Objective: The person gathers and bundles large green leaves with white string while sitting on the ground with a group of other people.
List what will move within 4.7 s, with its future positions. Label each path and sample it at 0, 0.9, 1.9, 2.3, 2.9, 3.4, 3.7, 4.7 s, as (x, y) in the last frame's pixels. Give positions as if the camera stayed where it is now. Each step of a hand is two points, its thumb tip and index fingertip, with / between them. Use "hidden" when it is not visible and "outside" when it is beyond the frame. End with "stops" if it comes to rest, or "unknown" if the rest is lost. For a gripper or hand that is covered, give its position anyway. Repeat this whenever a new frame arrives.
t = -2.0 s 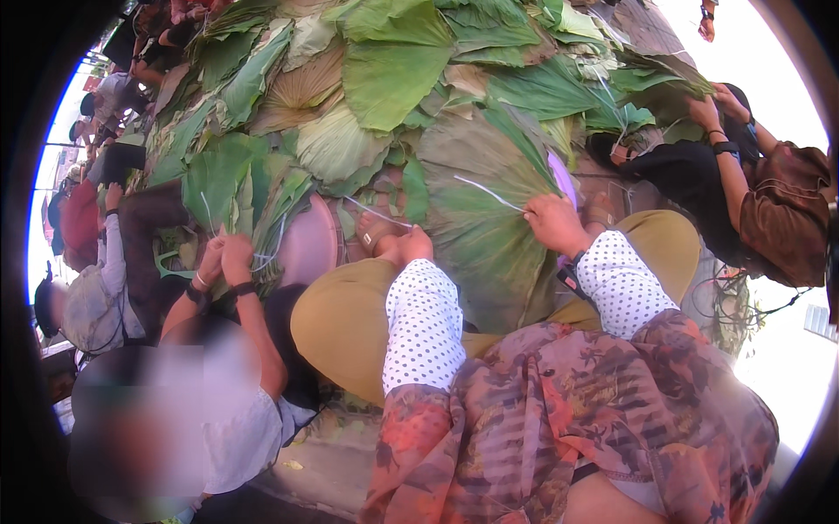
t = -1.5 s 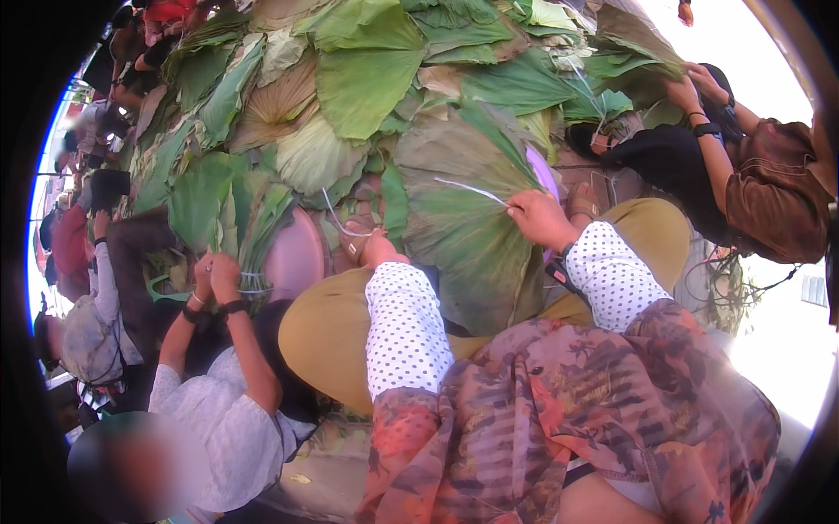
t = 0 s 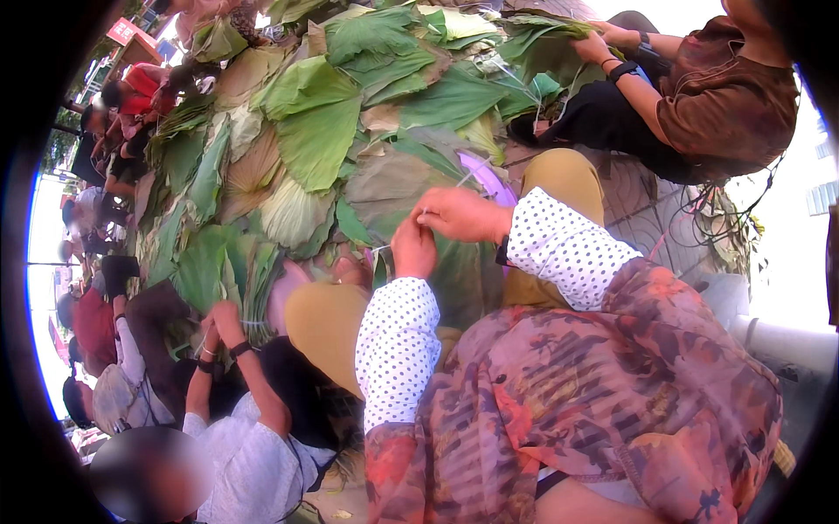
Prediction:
white string: (422, 216) (425, 220) (445, 210) (442, 208) (435, 219) (430, 212) (433, 212) (434, 219)
left hand: (424, 220)/(425, 208) (440, 213)/(442, 207) (433, 210)/(434, 213) (436, 211)/(434, 213) (432, 220)/(426, 216) (429, 221)/(422, 220) (418, 226)/(413, 226) (415, 229)/(408, 233)
right hand: (423, 220)/(420, 218) (430, 223)/(419, 214) (465, 211)/(466, 207) (455, 210)/(457, 206) (436, 208)/(442, 220) (429, 206)/(430, 208) (446, 196)/(447, 196) (440, 197)/(444, 201)

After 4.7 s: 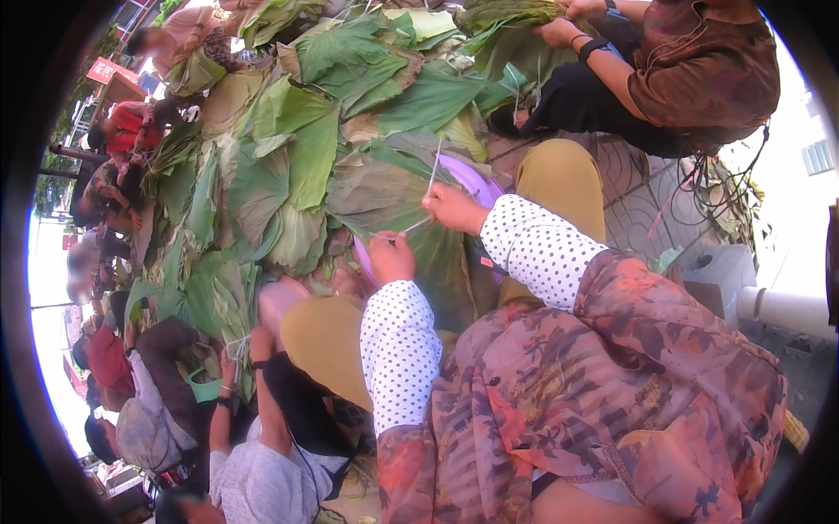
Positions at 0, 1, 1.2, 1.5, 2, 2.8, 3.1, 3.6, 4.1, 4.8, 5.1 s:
white string: (419, 223) (422, 207) (415, 210) (420, 201) (411, 211) (420, 205) (417, 205) (419, 214) stops
left hand: (403, 234)/(396, 238) (411, 205)/(413, 204) (409, 209)/(413, 205) (417, 212)/(421, 209) (425, 212)/(429, 217) (423, 215)/(417, 212) (424, 221)/(419, 211) (427, 223)/(425, 215) (430, 224)/(427, 227) (422, 215)/(425, 223) (421, 212)/(425, 222)
right hand: (423, 200)/(428, 203) (427, 207)/(429, 207) (425, 203)/(427, 205) (422, 210)/(425, 209) (429, 214)/(425, 208) (428, 214)/(432, 211) (428, 216)/(434, 214) (432, 219)/(435, 214) (437, 221)/(431, 217) (434, 227)/(433, 219) (435, 224)/(438, 220)

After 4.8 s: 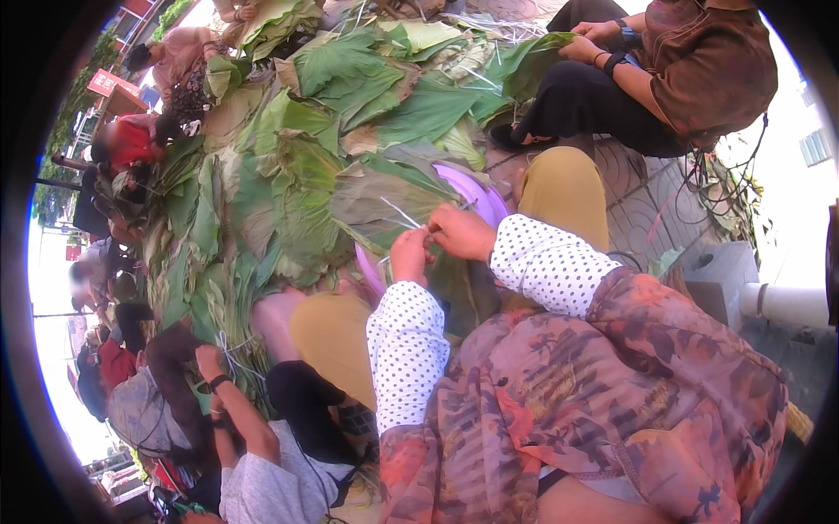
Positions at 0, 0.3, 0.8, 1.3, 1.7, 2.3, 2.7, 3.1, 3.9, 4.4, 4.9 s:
white string: (422, 229) (424, 226) (426, 228) (425, 233) (423, 236) (425, 229) (427, 230) (424, 234) (408, 239) (382, 250) (394, 242)
left hand: (424, 225)/(427, 232) (423, 222)/(427, 232) (422, 226)/(427, 234) (408, 225)/(408, 230) (400, 225)/(400, 231) (403, 253)/(393, 240) (401, 258)/(390, 251) (388, 268)/(383, 260) (377, 269)/(360, 262) (383, 262)/(370, 255) (384, 270)/(371, 262)
right hand: (436, 237)/(435, 229) (437, 234)/(440, 229) (441, 238)/(445, 233) (444, 241)/(446, 235) (446, 243)/(449, 237) (457, 226)/(443, 207) (461, 229)/(442, 209) (469, 228)/(451, 209) (444, 240)/(429, 221) (441, 248)/(426, 208) (555, 327)/(553, 322)

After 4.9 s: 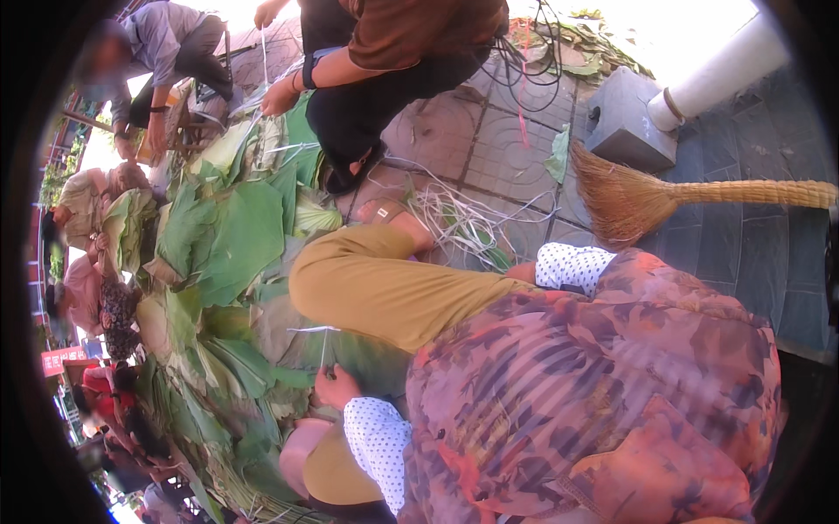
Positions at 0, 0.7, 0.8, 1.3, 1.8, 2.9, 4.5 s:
left hand: (337, 365)/(324, 366) (362, 367)/(348, 362) (367, 354)/(359, 348) (381, 340)/(374, 334) (393, 336)/(382, 335) (363, 351)/(356, 350) (236, 442)/(231, 432)
right hand: (510, 292)/(506, 288) (339, 375)/(321, 369) (372, 380)/(360, 379) (384, 361)/(375, 358) (388, 361)/(379, 361) (433, 341)/(427, 331) (474, 346)/(473, 340)

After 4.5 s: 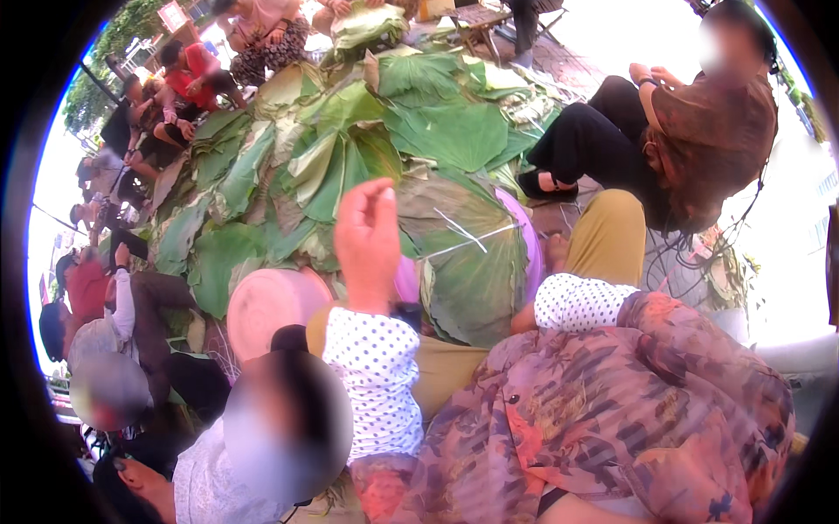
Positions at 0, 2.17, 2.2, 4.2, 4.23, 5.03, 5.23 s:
left hand: (388, 195)/(390, 187) (388, 197)/(391, 198) (394, 197)/(397, 199) (358, 348)/(354, 343) (357, 348)/(354, 343) (367, 342)/(367, 338) (369, 342)/(367, 336)
right hand: (521, 357)/(518, 355) (486, 402)/(476, 407) (487, 403)/(478, 409) (499, 216)/(495, 210) stops

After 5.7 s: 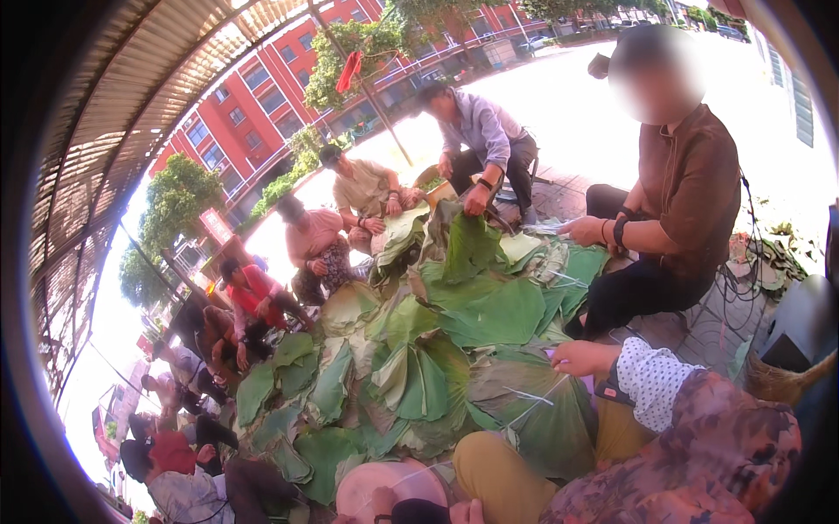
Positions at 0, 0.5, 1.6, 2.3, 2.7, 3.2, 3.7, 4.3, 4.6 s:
left hand: (475, 502)/(475, 501) (481, 509)/(480, 511) (483, 501)/(478, 502) (487, 506)/(482, 504) (483, 505)/(478, 503) (477, 505)/(472, 503) (472, 501)/(470, 498) (468, 502)/(469, 500) (459, 505)/(462, 503)

